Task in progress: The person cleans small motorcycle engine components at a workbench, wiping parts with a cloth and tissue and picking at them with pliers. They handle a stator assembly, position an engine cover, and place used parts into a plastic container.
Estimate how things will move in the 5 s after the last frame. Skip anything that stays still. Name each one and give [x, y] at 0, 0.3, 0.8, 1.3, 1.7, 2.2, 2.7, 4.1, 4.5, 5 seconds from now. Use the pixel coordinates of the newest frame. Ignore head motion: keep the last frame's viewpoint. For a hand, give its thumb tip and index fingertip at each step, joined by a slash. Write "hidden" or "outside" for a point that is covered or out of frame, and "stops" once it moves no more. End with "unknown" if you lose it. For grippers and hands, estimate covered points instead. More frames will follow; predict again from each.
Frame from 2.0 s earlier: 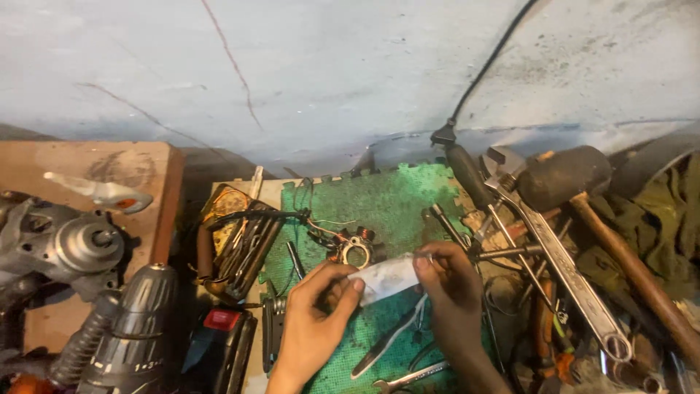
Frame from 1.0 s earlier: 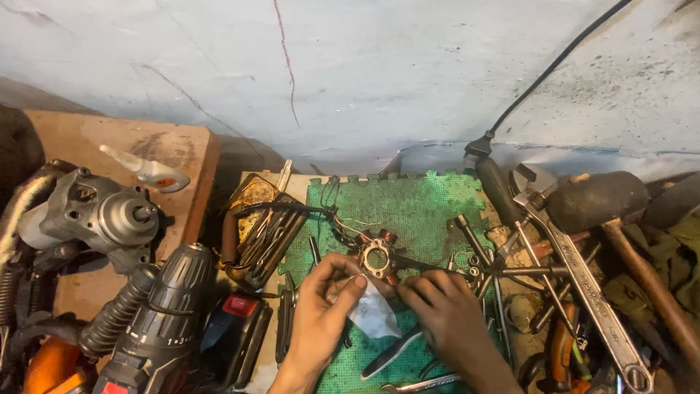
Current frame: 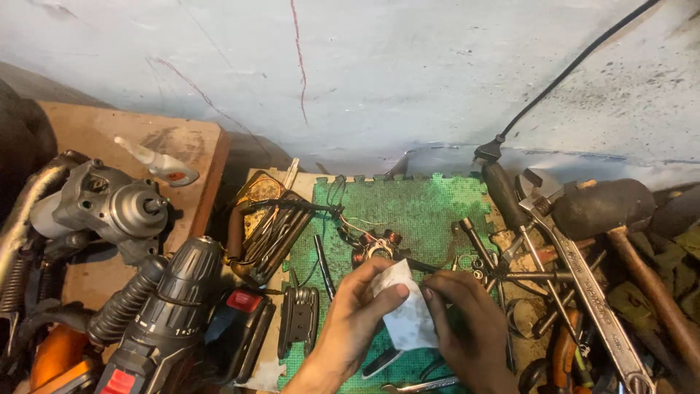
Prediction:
white and blue crumpled sheet: [405, 306] [383, 299] [380, 298] [391, 278] [393, 290] [389, 288] [396, 297] [392, 291] [400, 301] [393, 302]
left hand: [405, 289]/[403, 279] [393, 283]/[398, 272] [405, 293]/[399, 275] [400, 275]/[399, 257] [411, 292]/[416, 290] [410, 293]/[412, 298] [415, 302]/[416, 309] [413, 296]/[411, 280] [417, 314]/[409, 285] [418, 317]/[416, 303]
right hand: [428, 294]/[432, 280] [434, 291]/[437, 277] [438, 289]/[440, 281] [427, 295]/[432, 278] [432, 294]/[433, 282] [435, 294]/[436, 285] [440, 307]/[436, 294] [437, 312]/[435, 296] [439, 312]/[432, 297] [435, 318]/[426, 288]

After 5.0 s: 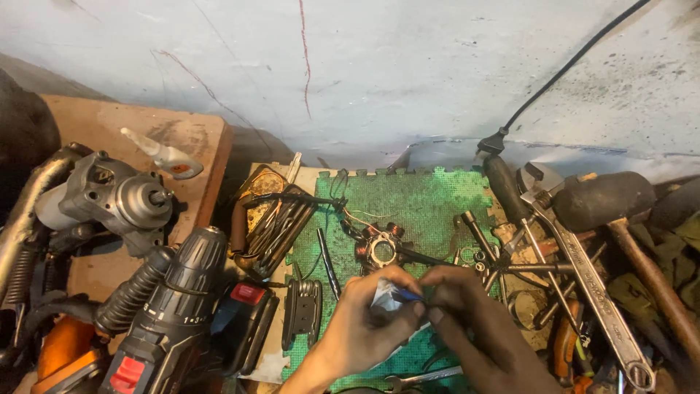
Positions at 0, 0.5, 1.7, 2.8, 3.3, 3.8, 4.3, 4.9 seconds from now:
white and blue crumpled sheet: [394, 298] [392, 304] [400, 299] [415, 301] [422, 295] [414, 291] [416, 286] [421, 288]
left hand: [420, 313]/[418, 300] [409, 321]/[405, 311] [414, 307]/[408, 296] [420, 326]/[425, 306] [409, 309]/[422, 250] [414, 292]/[417, 260] [415, 284]/[415, 272] [417, 290]/[414, 283]
right hand: [436, 315]/[428, 284] [483, 299]/[484, 286] [428, 317]/[425, 292] [474, 314]/[470, 281] [444, 292]/[445, 272] [447, 291]/[444, 273] [443, 305]/[448, 284] [433, 322]/[433, 328]

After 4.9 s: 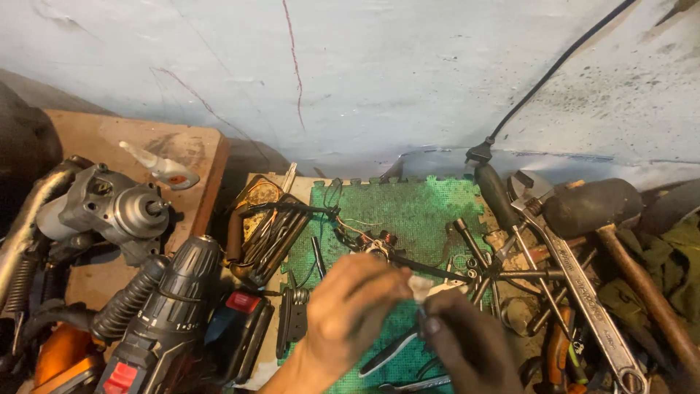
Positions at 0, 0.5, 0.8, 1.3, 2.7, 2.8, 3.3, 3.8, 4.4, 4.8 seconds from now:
white and blue crumpled sheet: [416, 289] [367, 225] [401, 280] [397, 354] stops
small blue tape strip: [422, 311] [447, 299] [461, 292] [427, 288] [384, 298] [380, 296] [390, 263] [365, 230] [334, 246] [331, 242]
stator with copper coils and wires: [377, 251] [377, 251] [377, 251] [377, 251] [377, 251] [377, 251] [377, 251] [361, 260] [348, 271] [349, 270]
left hand: [410, 289]/[407, 281] [349, 201]/[354, 192] [396, 261]/[403, 242] [413, 310]/[417, 300] [374, 313]/[364, 300] [372, 308]/[364, 296] [349, 269]/[344, 262] [341, 242]/[340, 240] [332, 255]/[334, 240] [333, 255]/[331, 241]
right hand: [427, 321]/[428, 327] [436, 363]/[439, 356] [476, 312]/[473, 296] [445, 301]/[448, 284] [393, 318]/[386, 298] [391, 311]/[388, 295] [391, 283]/[390, 274] [362, 242]/[373, 217] [345, 245]/[345, 222] [333, 236]/[337, 218]

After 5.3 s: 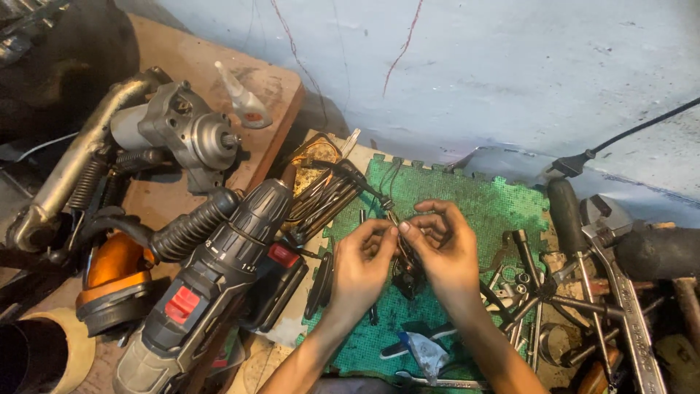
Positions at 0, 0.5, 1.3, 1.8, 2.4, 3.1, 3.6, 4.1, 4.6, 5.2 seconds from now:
small blue tape strip: [399, 227] [408, 225] [416, 224] [410, 221] [423, 210] [415, 214] [414, 220] [417, 223] stops
stator with copper coils and wires: [408, 263] [407, 266] [420, 261] [418, 256] [417, 260] [420, 259] [421, 262] [416, 265] [415, 268] [424, 263]
left hand: [397, 232]/[398, 233] [407, 230]/[411, 226] [413, 223]/[414, 223] [399, 212]/[406, 224] [416, 227]/[415, 224] [409, 220]/[407, 225] [414, 236]/[412, 219] [417, 234]/[398, 217] [420, 236]/[415, 221] [422, 237]/[418, 218]
right hand: [406, 227]/[418, 207] [419, 244]/[429, 222] [433, 235]/[430, 204] [423, 225]/[429, 199] [423, 231]/[430, 197] [426, 217]/[433, 188] [419, 211]/[417, 196] [435, 220]/[436, 215] [423, 238]/[427, 224] [430, 221]/[422, 215]

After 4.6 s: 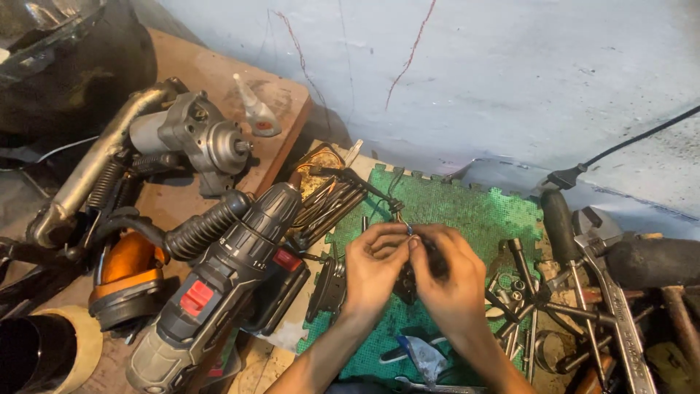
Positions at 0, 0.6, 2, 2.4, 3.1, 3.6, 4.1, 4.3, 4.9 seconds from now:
stator with copper coils and wires: [408, 274] [417, 269] [414, 271] [415, 269] [417, 274] [414, 278] [424, 260] [420, 268] [420, 270]
right hand: [415, 244]/[419, 230] [422, 229]/[414, 223] [433, 235]/[423, 210] [425, 239]/[423, 221] [421, 251]/[417, 232] [419, 246]/[426, 235] [448, 232]/[448, 214] [435, 249]/[434, 235] [421, 244]/[415, 236]

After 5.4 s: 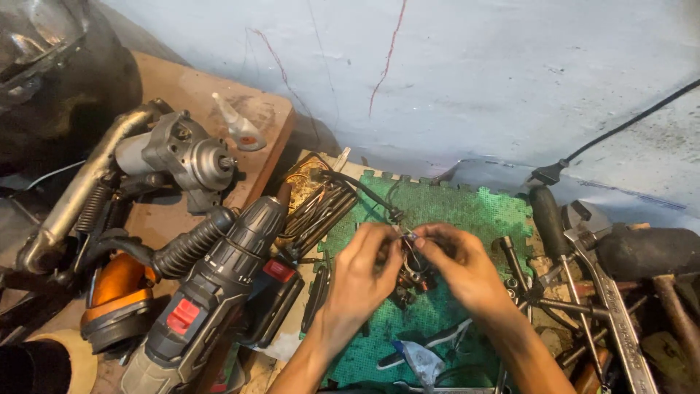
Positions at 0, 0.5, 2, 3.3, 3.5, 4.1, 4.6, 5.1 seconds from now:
stator with copper coils and wires: [413, 268] [412, 267] [415, 282] [441, 259] [445, 261] [426, 259] [419, 260] [409, 268]
left hand: [399, 247]/[397, 233] [404, 224]/[404, 205] [406, 247]/[400, 252] [408, 247]/[399, 224] [417, 248]/[415, 229] [400, 247]/[394, 230] [405, 251]/[392, 239] [401, 256]/[397, 236]
right hand: [419, 244]/[413, 239] [419, 241]/[418, 235] [409, 266]/[412, 249] [683, 329]/[695, 319] [627, 325]/[637, 310] [505, 324]/[478, 279] [463, 279]/[458, 264] [413, 238]/[408, 230]

